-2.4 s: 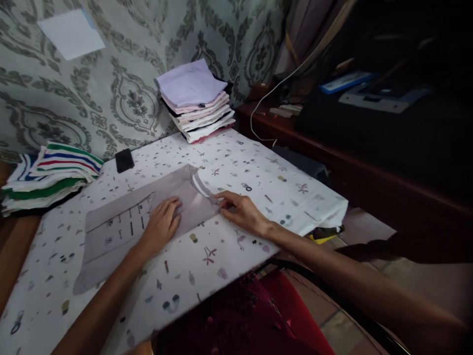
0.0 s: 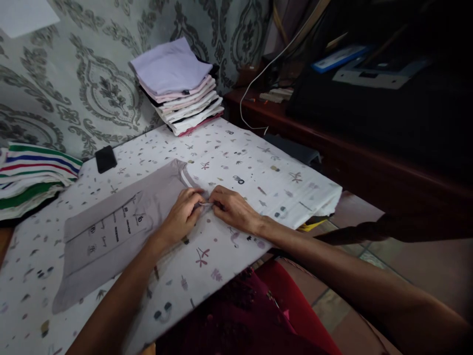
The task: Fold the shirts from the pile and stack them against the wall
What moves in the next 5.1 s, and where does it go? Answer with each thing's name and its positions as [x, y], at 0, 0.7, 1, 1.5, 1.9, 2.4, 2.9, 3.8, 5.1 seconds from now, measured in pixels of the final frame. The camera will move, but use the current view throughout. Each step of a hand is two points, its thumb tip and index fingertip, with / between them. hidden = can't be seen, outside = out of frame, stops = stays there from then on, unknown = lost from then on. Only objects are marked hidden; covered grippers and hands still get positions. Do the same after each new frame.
left hand: [202, 205]/[205, 207] [201, 203]/[206, 198] [200, 203]/[205, 196] [175, 184]/[177, 180] [169, 179]/[166, 182] [163, 180]/[157, 187] [152, 190]/[148, 196] [184, 203]/[187, 192] [95, 256]/[94, 236]
right hand: [217, 206]/[211, 208] [214, 206]/[214, 210] [212, 203]/[211, 206] [207, 214]/[201, 214] [208, 213]/[199, 213] [208, 213]/[199, 213] [206, 213]/[197, 212] [206, 212]/[196, 212] [162, 210]/[158, 203]

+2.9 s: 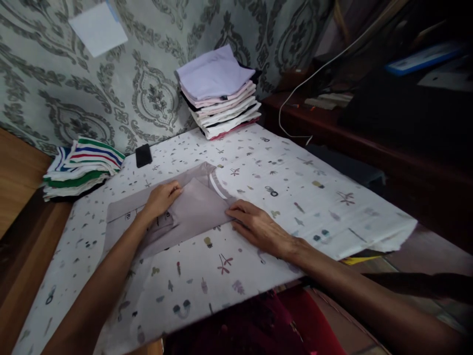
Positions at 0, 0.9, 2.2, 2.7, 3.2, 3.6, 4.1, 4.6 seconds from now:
left hand: [182, 189]/[178, 195] [212, 207]/[215, 196] [129, 240]/[128, 222] [136, 219]/[143, 211] [128, 213]/[126, 201] [92, 221]/[101, 211] [111, 208]/[108, 208] unknown
right hand: [233, 221]/[223, 218] [234, 220]/[223, 218] [190, 210]/[186, 203] [187, 183]/[188, 175] [186, 185]/[188, 176] [158, 214]/[157, 210] [110, 275]/[104, 275] [126, 246]/[123, 243]

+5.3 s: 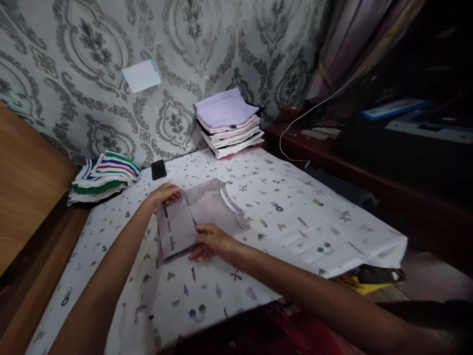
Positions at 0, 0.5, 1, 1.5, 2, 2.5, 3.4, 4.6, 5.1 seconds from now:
left hand: [184, 189]/[179, 193] [180, 192]/[180, 191] [179, 192]/[181, 192] [182, 188]/[182, 192] [177, 201]/[178, 193] [187, 232]/[188, 215] [164, 195]/[161, 199] [165, 195]/[163, 198] [162, 263]/[167, 261]
right hand: [192, 242]/[191, 236] [192, 244]/[188, 235] [194, 244]/[188, 235] [194, 243]/[188, 231] [194, 242]/[187, 233] [197, 235]/[194, 224] [175, 206]/[176, 196] stops

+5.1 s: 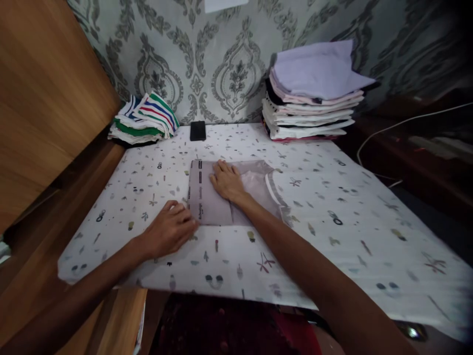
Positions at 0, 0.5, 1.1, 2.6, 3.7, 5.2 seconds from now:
gray printed T-shirt: [235, 193] [234, 193] [235, 195] [236, 195] [253, 195] [268, 191]
left hand: [192, 224]/[197, 225] [178, 234]/[194, 225] [199, 161]/[197, 161] [199, 161]/[194, 162] unknown
right hand: [212, 175]/[213, 165] [212, 174]/[213, 165] [213, 174]/[214, 164] [213, 173]/[215, 164] [277, 161]/[258, 163] [264, 181]/[256, 179]

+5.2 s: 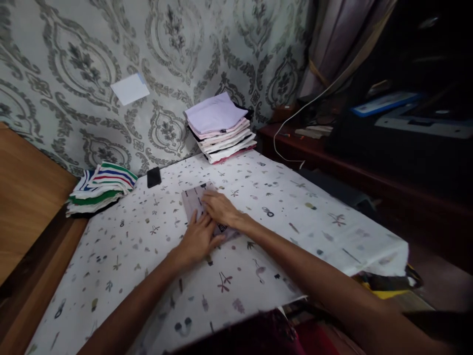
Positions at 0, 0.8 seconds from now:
left hand: [226, 235]/[224, 215] [203, 239]/[202, 221]
right hand: [203, 206]/[197, 206] [190, 191]/[188, 189]

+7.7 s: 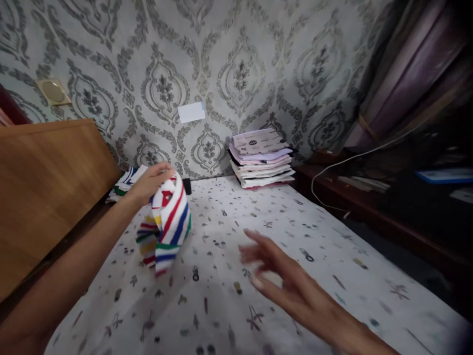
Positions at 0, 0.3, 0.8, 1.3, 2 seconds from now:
multicolor striped shirt: [166, 222] [234, 286] [272, 275] [215, 261] [209, 273]
left hand: [179, 173]/[172, 178] [250, 216]/[241, 206] [169, 255]/[166, 253] unknown
right hand: [258, 289]/[252, 243] [227, 233]/[226, 231] [318, 229]/[317, 230] [266, 187]/[268, 195] [251, 249]/[246, 251]

